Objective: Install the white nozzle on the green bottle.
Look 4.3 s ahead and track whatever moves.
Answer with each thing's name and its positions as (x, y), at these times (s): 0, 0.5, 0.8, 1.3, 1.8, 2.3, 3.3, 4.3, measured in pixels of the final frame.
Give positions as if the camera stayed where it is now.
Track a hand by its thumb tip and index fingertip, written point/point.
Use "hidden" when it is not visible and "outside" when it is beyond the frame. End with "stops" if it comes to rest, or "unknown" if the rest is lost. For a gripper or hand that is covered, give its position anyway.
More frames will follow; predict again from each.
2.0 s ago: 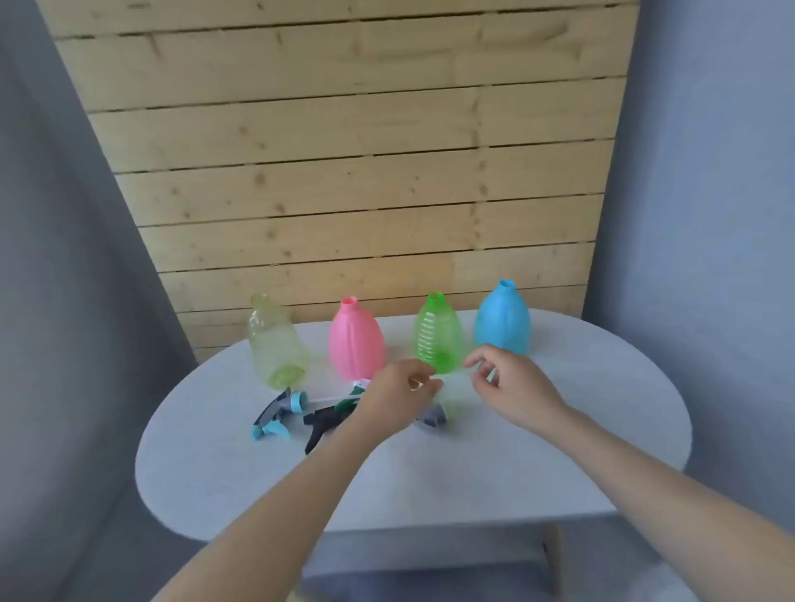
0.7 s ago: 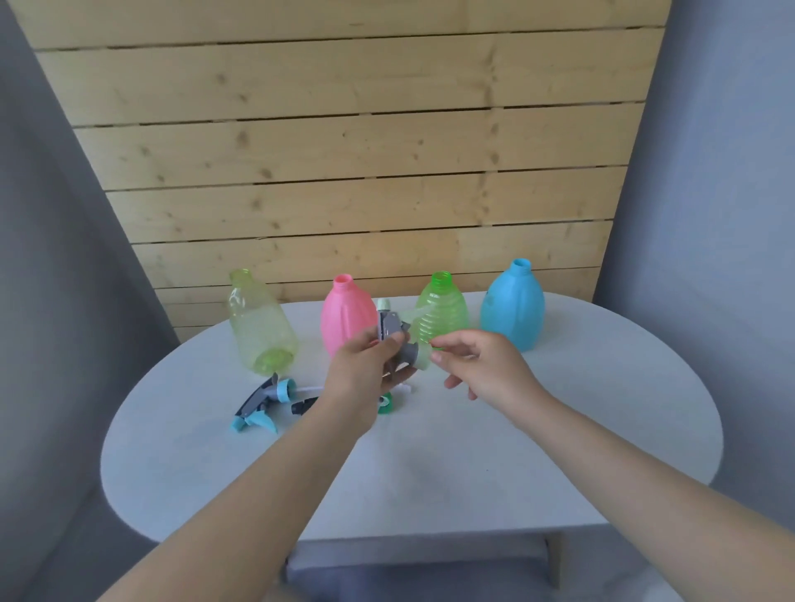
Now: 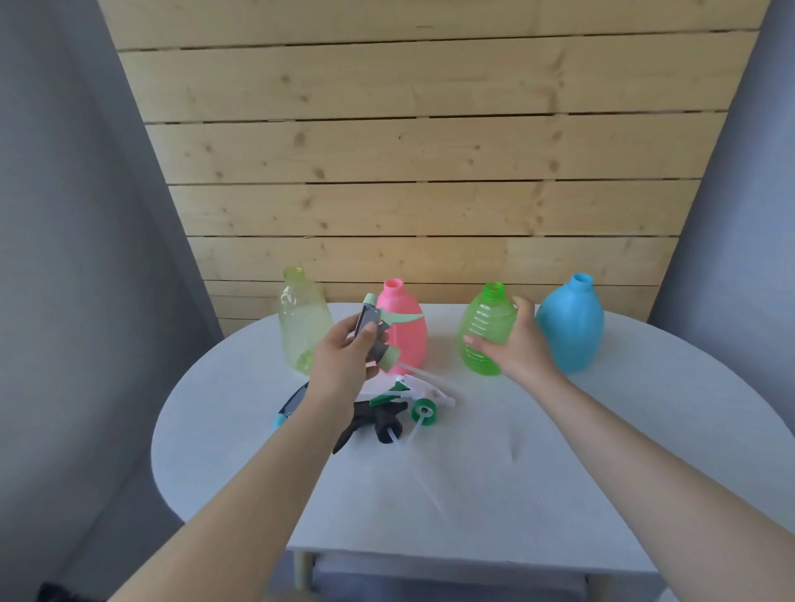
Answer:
ribbed green bottle: (488, 329) (494, 339) (515, 353) (556, 391) (514, 388) (491, 388) (566, 387) (533, 407)
white spray nozzle with green trigger: (417, 392) (417, 392) (417, 392) (417, 392) (417, 392) (417, 392) (500, 344) (384, 275)
gray spray nozzle with pale green trigger: (374, 331) (368, 367) (359, 370) (334, 349) (371, 386) (371, 389) (403, 396) (403, 396)
left hand: (368, 321)/(372, 312) (386, 365)/(373, 359) (374, 362)/(376, 361) (343, 342)/(345, 344) (364, 369)/(349, 362) (366, 376)/(354, 362) (493, 349)/(480, 342) (389, 282)/(399, 281)
right hand: (464, 338)/(504, 298) (470, 349)/(498, 301) (487, 366)/(512, 310) (525, 404)/(540, 345) (486, 399)/(506, 344) (462, 399)/(484, 342) (537, 395)/(564, 339) (506, 432)/(512, 358)

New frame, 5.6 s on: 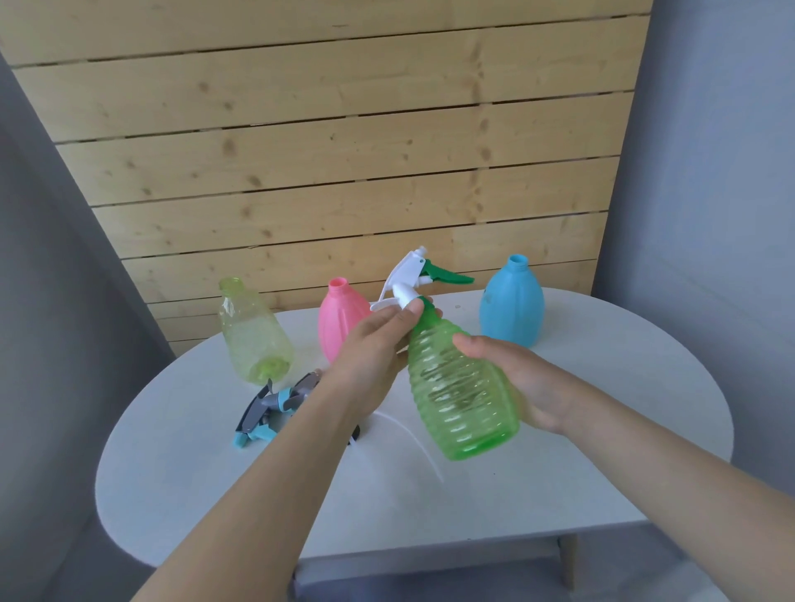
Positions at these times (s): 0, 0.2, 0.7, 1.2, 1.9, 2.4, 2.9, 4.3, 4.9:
ribbed green bottle: (458, 386) (475, 387) (430, 338) (460, 342) (457, 349) (452, 348) (448, 350) (424, 351) (416, 352)
white spray nozzle with green trigger: (411, 273) (409, 271) (338, 296) (358, 283) (355, 296) (354, 303) (352, 310) (337, 294) (363, 269)
left hand: (422, 304)/(441, 311) (424, 315)/(438, 314) (373, 307)/(382, 312) (392, 309)/(400, 306) (390, 321)/(397, 318) (390, 318)/(386, 336) (388, 320)/(369, 347) (377, 297)/(382, 306) (395, 285)/(392, 308)
right hand: (451, 347)/(430, 362) (462, 329)/(428, 351) (456, 343)/(451, 311) (487, 303)/(455, 352) (478, 314)/(444, 337) (490, 304)/(446, 350) (479, 310)/(443, 334) (447, 356)/(442, 331) (435, 361)/(436, 331)

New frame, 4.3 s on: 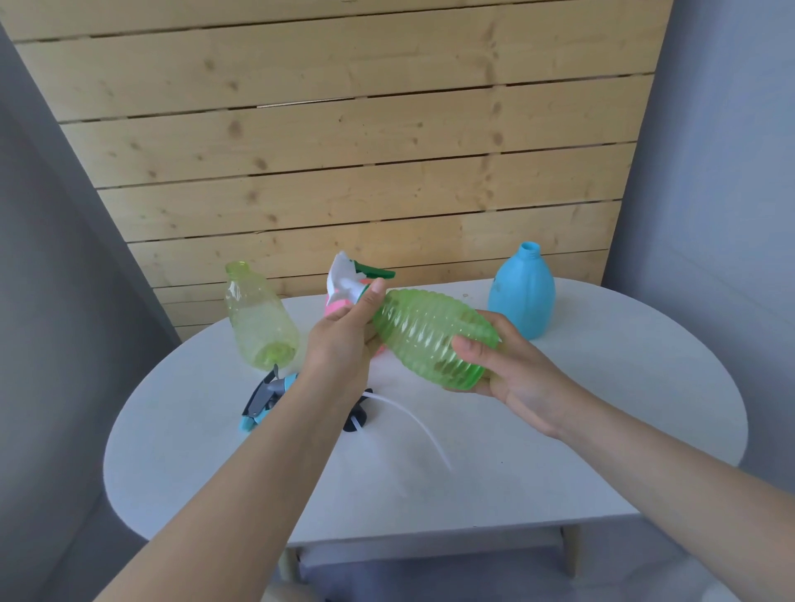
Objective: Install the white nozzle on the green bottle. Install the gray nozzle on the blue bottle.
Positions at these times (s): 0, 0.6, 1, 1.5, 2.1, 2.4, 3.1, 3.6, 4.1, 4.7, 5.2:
ribbed green bottle: (434, 338) (425, 339) (446, 316) (447, 313) (444, 304) stops
blue bottle: (523, 293) (523, 293) (523, 293) (523, 293) (523, 293) (522, 289) (508, 331) (435, 385) (389, 386) stops
white spray nozzle with green trigger: (345, 278) (373, 254) (444, 223) (435, 247) stops
gray spray nozzle with blue trigger: (263, 397) (263, 397) (263, 397) (263, 397) (263, 397) (263, 397) (263, 397) (263, 397) (274, 395) (235, 412) (141, 394)
left hand: (387, 282)/(390, 292) (404, 270)/(401, 294) (455, 278)/(440, 249) (455, 300)/(430, 271) (456, 299)/(420, 284) (447, 301)/(434, 304) (422, 325)/(428, 324) (332, 349)/(331, 338) (281, 384)/(283, 368) (242, 416)/(236, 370) (145, 396)/(124, 351)
right hand: (458, 343)/(452, 319) (444, 348)/(445, 319) (446, 323)/(452, 284) (468, 312)/(463, 286) (492, 307)/(504, 295) (496, 305)/(555, 259) (483, 353)/(519, 292) (420, 413)/(438, 334) (379, 412)/(389, 332) (373, 413)/(379, 334) (381, 413)/(382, 332)

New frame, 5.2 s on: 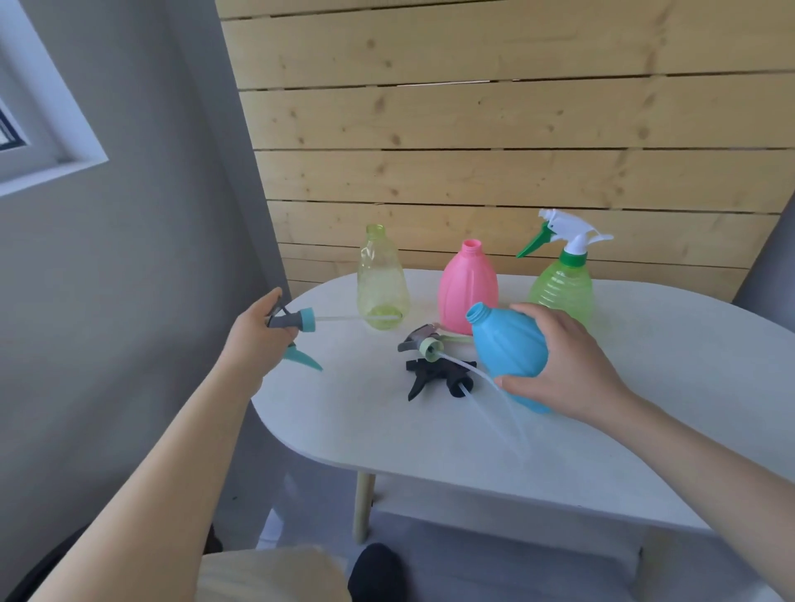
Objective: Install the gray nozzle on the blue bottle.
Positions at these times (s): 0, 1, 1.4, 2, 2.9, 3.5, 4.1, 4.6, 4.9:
blue bottle: (513, 354) (571, 337) (554, 346) (595, 351) (611, 333) (604, 329) (611, 332) (607, 333) (599, 324)
gray spray nozzle with blue trigger: (284, 325) (382, 322) (429, 328) (500, 332) (491, 328) (487, 327) (496, 331) (492, 323) (486, 306)
left hand: (290, 326)/(277, 287) (406, 311)/(394, 281) (455, 325)/(443, 289) (549, 348)/(534, 330) (545, 337)/(526, 318) (538, 337)/(519, 315) (547, 349)/(523, 327) (544, 339)/(515, 320) (530, 313)/(510, 306)
right hand: (496, 381)/(507, 307) (561, 377)/(558, 293) (553, 390)/(544, 303) (588, 392)/(572, 305) (652, 282)/(606, 326) (673, 278)/(613, 328) (650, 283)/(608, 330) (636, 295)/(601, 323) (630, 300)/(600, 308)

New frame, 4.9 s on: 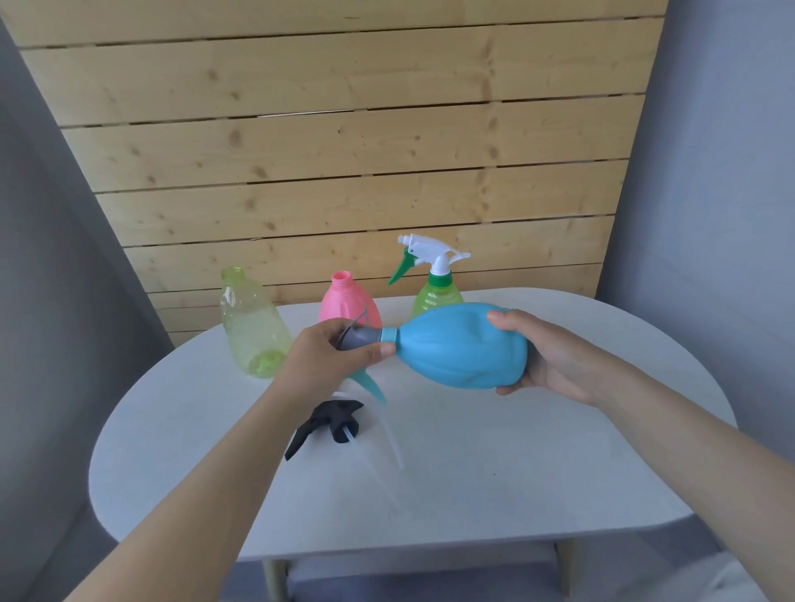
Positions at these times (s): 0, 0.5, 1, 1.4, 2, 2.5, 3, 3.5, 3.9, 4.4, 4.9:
blue bottle: (461, 345) (453, 345) (427, 365) (435, 367) (443, 377) (440, 360) (454, 366) (451, 361) (450, 361) (446, 365) (441, 367)
gray spray nozzle with blue trigger: (356, 341) (346, 301) (348, 266) (380, 248) (377, 255) (389, 244) (400, 242) (400, 253) (387, 251) (401, 242) (400, 235)
left hand: (394, 345)/(378, 339) (385, 304)/(370, 300) (398, 282)/(407, 293) (422, 277)/(431, 291) (404, 278)/(440, 280) (430, 274)/(432, 289) (413, 284)/(433, 286) (406, 283)/(427, 282) (407, 291)/(427, 277) (407, 278)/(426, 281) (419, 279)/(429, 277)
right hand: (483, 318)/(466, 326) (485, 330)/(459, 330) (450, 364)/(421, 358) (429, 385)/(425, 330) (454, 377)/(414, 349) (424, 378)/(442, 315) (462, 370)/(426, 333) (449, 377)/(433, 322) (445, 376)/(439, 315) (445, 380)/(433, 322) (441, 375)/(422, 322)

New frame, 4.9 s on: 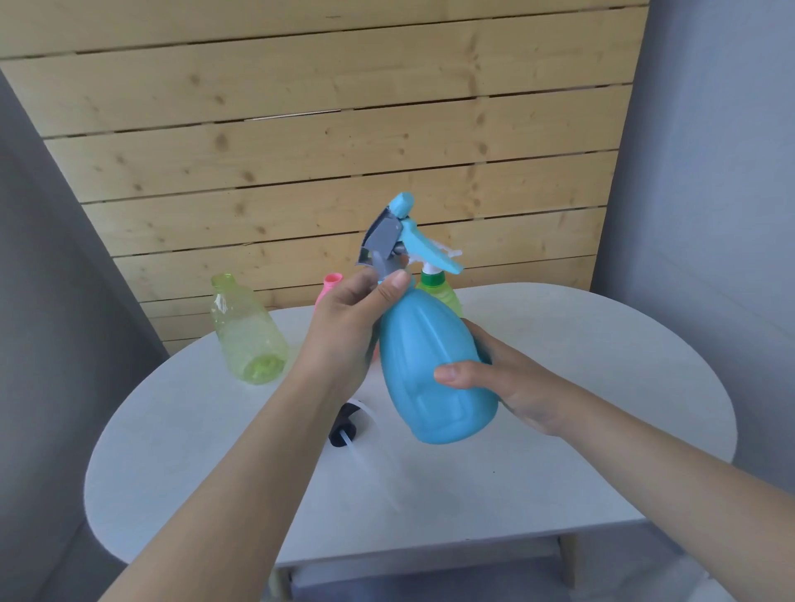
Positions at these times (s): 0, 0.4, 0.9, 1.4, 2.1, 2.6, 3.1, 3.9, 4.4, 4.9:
blue bottle: (435, 367) (437, 370) (427, 363) (427, 369) (431, 362) (436, 365) (434, 384) (454, 372) (454, 373) (471, 387)
gray spray nozzle with blue trigger: (388, 236) (388, 245) (385, 236) (362, 248) (384, 245) (403, 244) (387, 272) (361, 326) (368, 323) (382, 319)
left hand: (409, 279)/(419, 277) (404, 274)/(423, 275) (404, 272)/(413, 275) (408, 275)/(418, 278) (401, 264)/(421, 277) (403, 279)/(401, 302) (376, 258)/(368, 273) (358, 321)/(383, 294) (387, 315)/(393, 315) (375, 306)/(403, 298)
right hand: (435, 375)/(414, 322) (439, 376)/(421, 324) (414, 378)/(424, 310) (423, 376)/(414, 323) (419, 380)/(432, 311) (422, 384)/(435, 317) (419, 408)/(423, 335) (449, 411)/(438, 323) (449, 412)/(442, 322) (473, 397)/(444, 347)

